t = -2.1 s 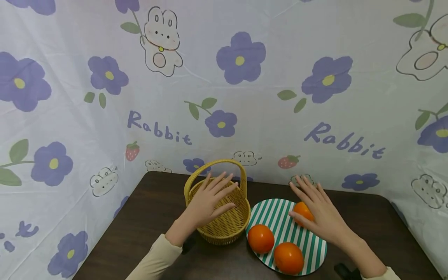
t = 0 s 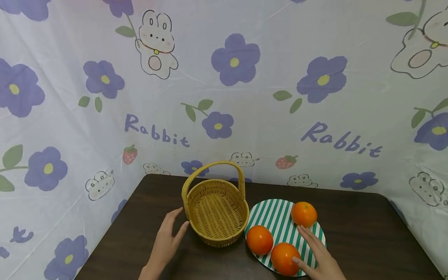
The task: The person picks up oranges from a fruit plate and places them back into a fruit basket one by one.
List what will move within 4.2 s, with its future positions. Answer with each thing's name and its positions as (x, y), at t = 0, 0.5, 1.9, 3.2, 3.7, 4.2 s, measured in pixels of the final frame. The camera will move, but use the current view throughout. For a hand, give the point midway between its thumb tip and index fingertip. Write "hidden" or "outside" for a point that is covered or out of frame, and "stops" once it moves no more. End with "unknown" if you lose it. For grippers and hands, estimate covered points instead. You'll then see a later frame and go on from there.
orange: (286, 259) (286, 259) (288, 257) (273, 231) (267, 224) (262, 219)
right hand: (290, 231) (287, 238) (284, 240) (273, 217) (267, 211) (261, 208)

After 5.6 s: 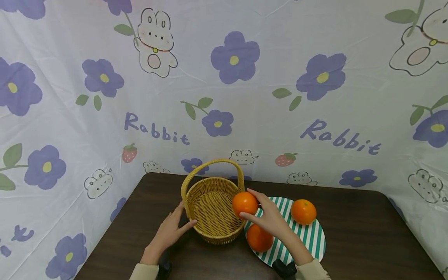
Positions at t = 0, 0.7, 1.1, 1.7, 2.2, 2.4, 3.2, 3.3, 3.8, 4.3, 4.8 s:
orange: (245, 205) (236, 205) (234, 204) (232, 204) (230, 204) (229, 204) (228, 204) (228, 204) (226, 205) (219, 194) (219, 194)
right hand: (245, 196) (236, 196) (234, 196) (232, 196) (230, 195) (229, 195) (228, 197) (228, 197) (229, 197) (233, 197) (240, 198)

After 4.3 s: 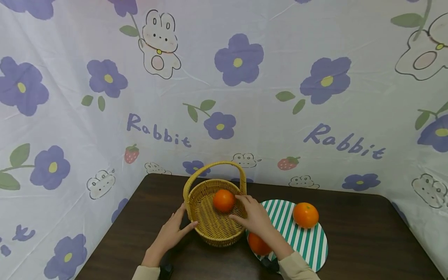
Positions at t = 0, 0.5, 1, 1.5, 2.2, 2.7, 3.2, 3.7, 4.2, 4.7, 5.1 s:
orange: (261, 242) (261, 242) (261, 242) (261, 242) (261, 242) (261, 242) (263, 239) (263, 238) (263, 233) (259, 228) (256, 224)
right hand: (234, 200) (242, 201) (250, 204) (259, 209) (261, 218) (259, 225) (257, 226) (258, 225) (259, 220) (255, 215) (252, 212)

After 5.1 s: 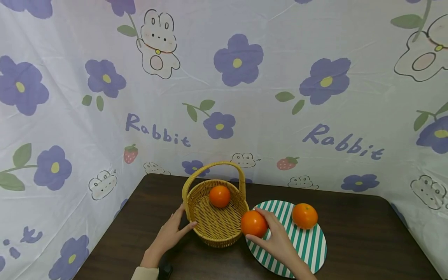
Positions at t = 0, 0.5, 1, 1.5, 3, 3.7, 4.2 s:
orange: (254, 225) (248, 222) (241, 220) (235, 219) (223, 215) (216, 216) (210, 215)
right hand: (250, 213) (245, 211) (239, 209) (233, 209) (222, 205) (217, 206) (212, 206)

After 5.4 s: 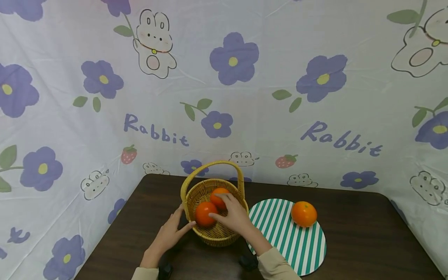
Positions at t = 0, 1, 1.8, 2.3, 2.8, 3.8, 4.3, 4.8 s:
right hand: (217, 198) (231, 199) (243, 202) (252, 205) (264, 206) (278, 212) (283, 215) (288, 217)

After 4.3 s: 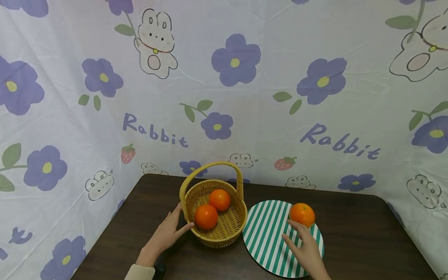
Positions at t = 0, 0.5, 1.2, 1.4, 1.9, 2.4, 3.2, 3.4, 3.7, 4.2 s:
orange: (302, 215) (302, 215) (302, 215) (302, 215) (302, 215) (302, 215) (302, 215) (302, 215) (300, 215) (294, 212)
right hand: (282, 218) (287, 220) (296, 223) (300, 222) (305, 216) (303, 209) (301, 205) (300, 205) (297, 204) (292, 202)

